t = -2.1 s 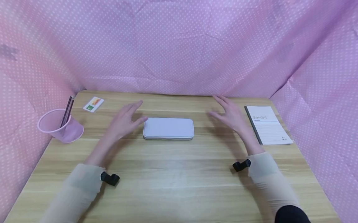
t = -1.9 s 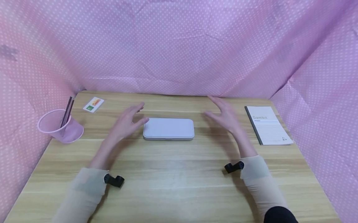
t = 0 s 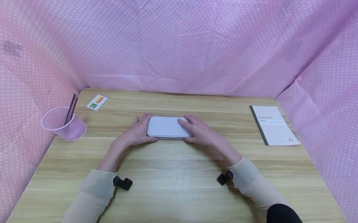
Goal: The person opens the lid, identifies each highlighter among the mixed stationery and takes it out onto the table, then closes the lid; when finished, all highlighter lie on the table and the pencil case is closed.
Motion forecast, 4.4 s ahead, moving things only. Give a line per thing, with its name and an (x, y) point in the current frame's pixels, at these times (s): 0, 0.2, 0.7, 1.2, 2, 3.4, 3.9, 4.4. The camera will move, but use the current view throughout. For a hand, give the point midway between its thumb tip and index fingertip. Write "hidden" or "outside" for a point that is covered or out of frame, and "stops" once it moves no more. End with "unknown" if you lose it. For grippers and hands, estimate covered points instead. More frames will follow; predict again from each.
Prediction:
right hand: (179, 130) (179, 130) (179, 131) (179, 131) (179, 131) (179, 130) (180, 130) (180, 123)

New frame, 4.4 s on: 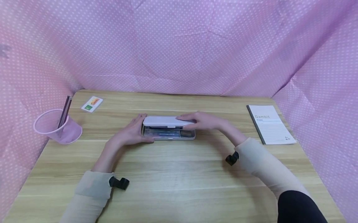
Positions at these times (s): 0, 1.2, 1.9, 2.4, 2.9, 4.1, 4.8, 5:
right hand: (178, 124) (187, 100) (187, 100) (187, 100) (189, 96) (175, 120) (173, 124) (173, 125)

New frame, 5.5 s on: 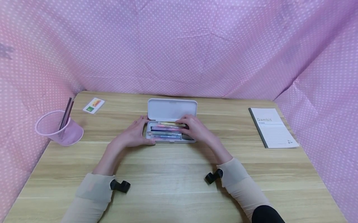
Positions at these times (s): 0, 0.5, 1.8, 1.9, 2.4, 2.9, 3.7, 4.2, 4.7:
pale yellow highlighter: (171, 124) (172, 124) (174, 124) (176, 123) (201, 121) (217, 122) (217, 123) stops
right hand: (175, 127) (175, 127) (179, 125) (181, 124) (205, 121) (221, 122) stops

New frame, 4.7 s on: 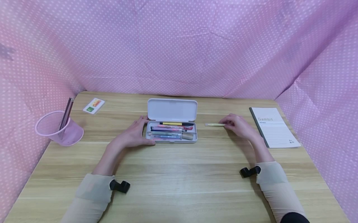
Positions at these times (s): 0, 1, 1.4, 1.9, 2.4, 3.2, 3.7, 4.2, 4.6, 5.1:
right hand: (222, 124) (223, 125) (217, 116) (182, 118) (171, 125) (171, 128) stops

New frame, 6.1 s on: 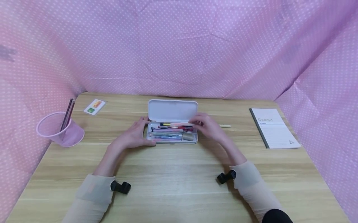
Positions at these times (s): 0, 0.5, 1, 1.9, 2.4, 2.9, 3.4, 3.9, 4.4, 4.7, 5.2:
pink highlighter: (185, 125) (211, 128) (217, 129) (219, 130) stops
right hand: (189, 126) (218, 129) (223, 130) (224, 131) (224, 132) (225, 132) (224, 131) (209, 123) (176, 124) (171, 128) (172, 130)

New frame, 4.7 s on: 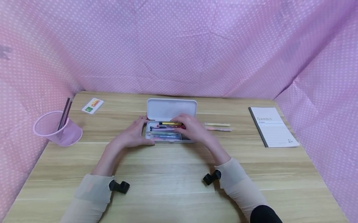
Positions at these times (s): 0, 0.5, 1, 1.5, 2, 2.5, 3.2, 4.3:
purple highlighter: (167, 129) (167, 129) (167, 129) (168, 129) (168, 129) (171, 128) (210, 129) (218, 133)
right hand: (170, 127) (171, 129) (171, 129) (171, 130) (172, 130) (175, 128) (218, 131) (226, 135)

